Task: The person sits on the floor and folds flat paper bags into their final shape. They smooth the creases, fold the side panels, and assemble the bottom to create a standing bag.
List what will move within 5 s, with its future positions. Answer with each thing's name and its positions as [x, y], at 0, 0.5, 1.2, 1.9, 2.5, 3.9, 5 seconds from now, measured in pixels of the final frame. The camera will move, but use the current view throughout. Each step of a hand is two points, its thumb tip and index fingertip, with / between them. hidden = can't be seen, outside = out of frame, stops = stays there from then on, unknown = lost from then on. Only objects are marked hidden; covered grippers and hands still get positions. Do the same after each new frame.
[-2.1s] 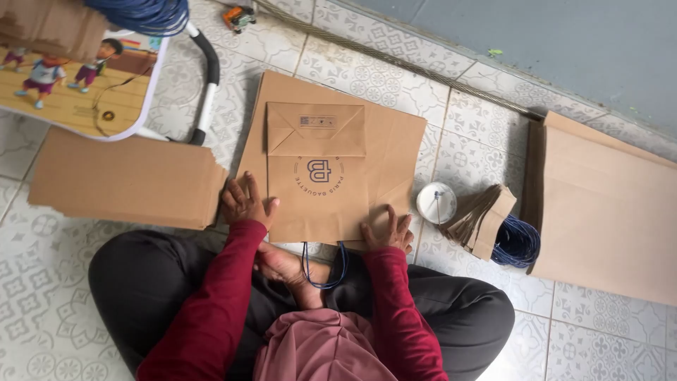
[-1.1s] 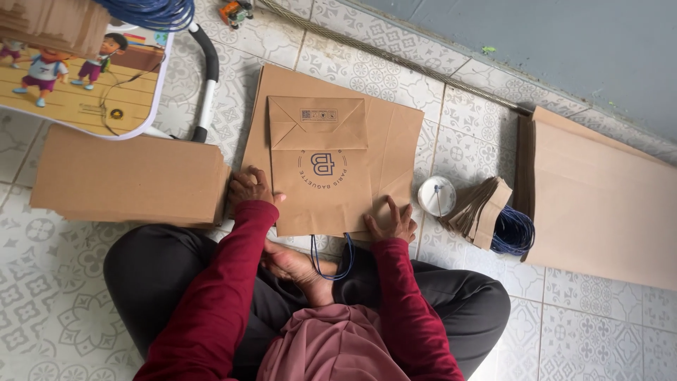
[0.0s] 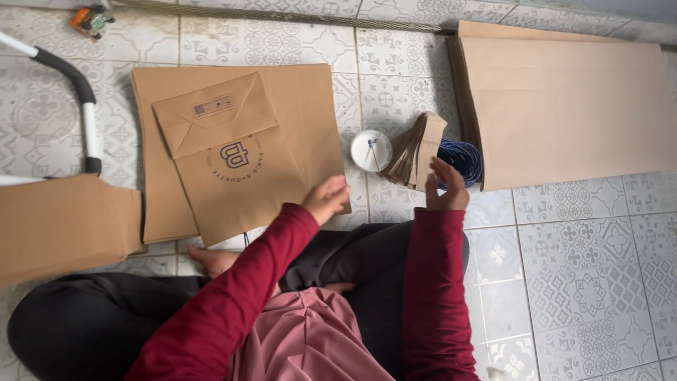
bundle of blue cord handles with paper strips: [428, 155] [429, 154] [432, 146] [429, 183] [437, 182] stops
white glue bowl with stick: [370, 150] [370, 150] [370, 150] [370, 150] [370, 150] [373, 178] [372, 183]
left hand: [350, 188]/[342, 176] [380, 185]/[380, 173] [396, 153]/[390, 148] [399, 181]/[389, 179] [357, 148]/[353, 142] [354, 152]/[352, 158] [194, 200]/[185, 185]
right hand: [430, 176]/[433, 158] [430, 187]/[434, 158] [431, 186]/[433, 178] [433, 209]/[437, 208] [423, 149]/[426, 133] [379, 195]/[382, 197] [301, 178]/[300, 164]

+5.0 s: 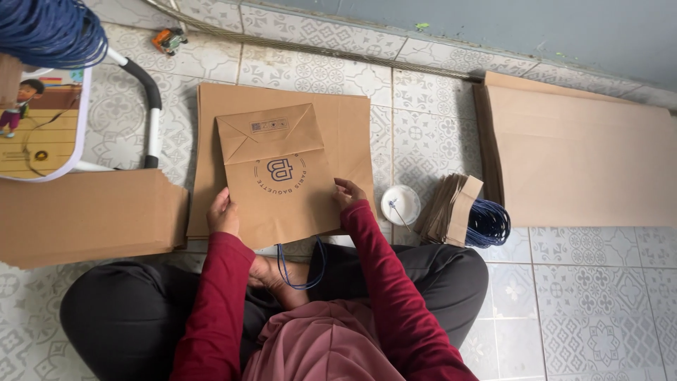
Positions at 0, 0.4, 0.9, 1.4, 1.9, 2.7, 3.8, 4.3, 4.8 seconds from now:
folded brown paper bag with blue handles: [277, 173] [334, 111] [438, 93] [427, 70] [455, 98] [432, 108] [416, 124] stops
left hand: [234, 201]/[227, 187] [286, 147]/[274, 121] [399, 138]/[380, 120] [400, 132]/[374, 119] [394, 124]/[383, 109] [393, 137]/[376, 125] [215, 195]/[192, 182] [212, 198]/[196, 188] [217, 197]/[204, 186]
right hand: [333, 193]/[333, 180] [396, 157]/[399, 122] [540, 146]/[514, 129] [441, 150]/[448, 132] [498, 143]/[506, 136] [471, 148]/[492, 137] [337, 201]/[353, 183] [338, 195]/[358, 180] [338, 196]/[365, 178]

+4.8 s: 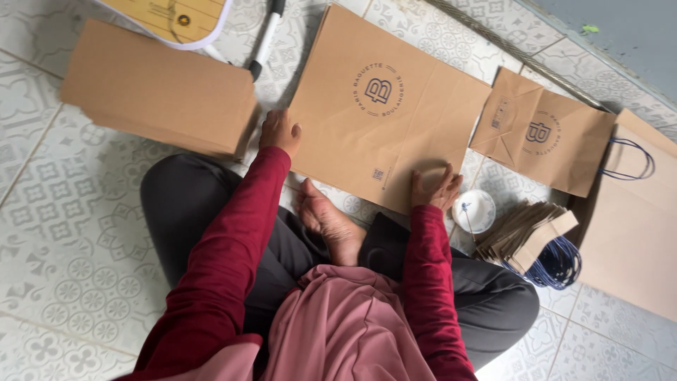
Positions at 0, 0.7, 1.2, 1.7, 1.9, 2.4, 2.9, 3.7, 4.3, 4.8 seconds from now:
flat brown paper bag without handles: [383, 112] [383, 115] [382, 109] [392, 122] [418, 92] [412, 84] [404, 73] [390, 97] [394, 96] [397, 98]
left hand: [297, 124]/[289, 108] [290, 109]/[287, 110] [279, 92]/[280, 95] [309, 72]/[306, 68] [319, 22]/[316, 20] [305, 94]/[289, 105] [304, 108]/[290, 114] [349, 148]/[343, 115] [342, 151]/[333, 114] [300, 141]/[286, 111]
right hand: [415, 172]/[450, 165] [458, 168]/[460, 173] [470, 170]/[469, 170] [503, 153]/[506, 166] [557, 112]/[555, 124] [478, 160]/[477, 169] [374, 139]/[379, 112] [359, 155]/[368, 131] [364, 159]/[376, 135] [433, 173]/[449, 153]

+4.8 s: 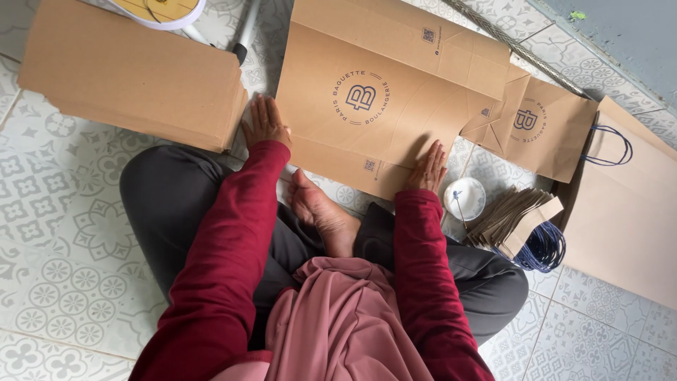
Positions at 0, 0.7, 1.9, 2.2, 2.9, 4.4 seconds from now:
flat brown paper bag without handles: [386, 85] [384, 86] [390, 83] [405, 143] [428, 202] [378, 160]
left hand: [286, 131]/[270, 99] [277, 134]/[272, 111] outside [325, 123]/[320, 113] [328, 197]/[315, 204] [291, 46]/[288, 39]
right hand: [422, 162]/[438, 141] [333, 147]/[323, 107] [344, 176]/[341, 150] [395, 185]/[396, 162] [374, 210]/[385, 157] [489, 160]/[484, 159]

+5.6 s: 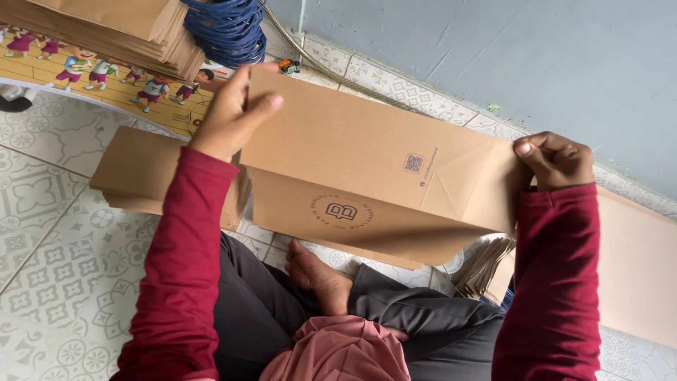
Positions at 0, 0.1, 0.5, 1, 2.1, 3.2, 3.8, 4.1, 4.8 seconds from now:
flat brown paper bag without handles: [376, 169] [380, 168] [363, 173] [361, 178] [357, 175] [366, 154] stops
left hand: [281, 98]/[279, 70] [287, 109]/[279, 110] [304, 105]/[298, 111] [302, 117]/[295, 120] [345, 156]/[339, 138] [355, 154]/[350, 134] [342, 179]/[324, 164] [326, 192]/[306, 173] [276, 202]/[275, 180]
right hand: [518, 144]/[519, 147] [507, 134]/[509, 136] [431, 124]/[442, 106] [344, 153]/[343, 138] [358, 120]/[357, 116] [356, 186]/[366, 170] stops

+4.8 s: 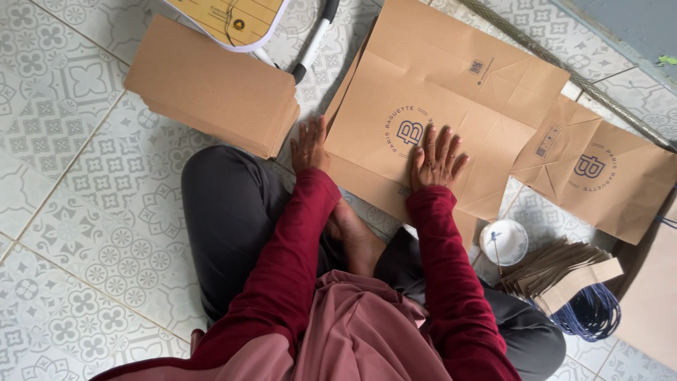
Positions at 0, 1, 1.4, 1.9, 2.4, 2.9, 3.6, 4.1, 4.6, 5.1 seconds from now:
flat brown paper bag without handles: [440, 109] [439, 113] [437, 113] [439, 112] [434, 110] [420, 111] [405, 124] [420, 129] [389, 160] [413, 114]
left hand: [318, 144]/[321, 117] [409, 197]/[413, 160] [368, 186]/[357, 158] [337, 164]/[322, 143] [381, 171]/[377, 156] [381, 156]/[380, 126] [378, 176]/[380, 159] [389, 200]/[383, 199] [361, 176]/[358, 177] [289, 147]/[287, 157]
right hand: [418, 148]/[432, 127] [417, 150]/[432, 127] [418, 150]/[431, 128] [417, 150]/[431, 129] [410, 148]/[426, 126] [423, 168]/[445, 149] [394, 239]/[408, 199] [432, 229]/[429, 210] [476, 182]/[492, 164] [572, 174]/[562, 177]

